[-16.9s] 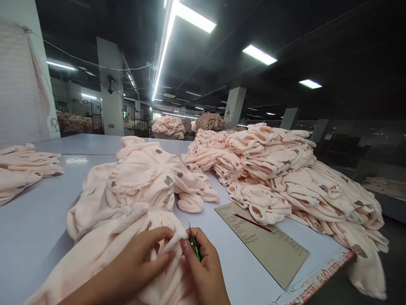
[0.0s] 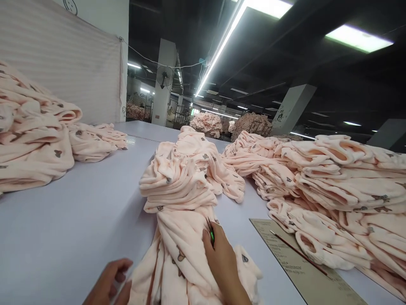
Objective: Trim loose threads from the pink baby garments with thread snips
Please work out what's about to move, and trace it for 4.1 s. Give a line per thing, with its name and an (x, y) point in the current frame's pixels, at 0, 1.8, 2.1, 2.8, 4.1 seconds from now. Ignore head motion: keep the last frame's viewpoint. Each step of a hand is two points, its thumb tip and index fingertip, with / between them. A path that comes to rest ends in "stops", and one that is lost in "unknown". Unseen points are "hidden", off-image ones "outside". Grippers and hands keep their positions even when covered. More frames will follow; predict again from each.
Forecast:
green thread snips: (211, 233) (200, 233) (204, 236) (178, 256) (199, 243)
pink fleece baby garment: (187, 258) (197, 270) (197, 273) (198, 279) (217, 268)
right hand: (210, 229)/(208, 225) (194, 230)/(188, 226) (193, 234)/(187, 226) (177, 260)/(166, 255) (188, 250)/(183, 242)

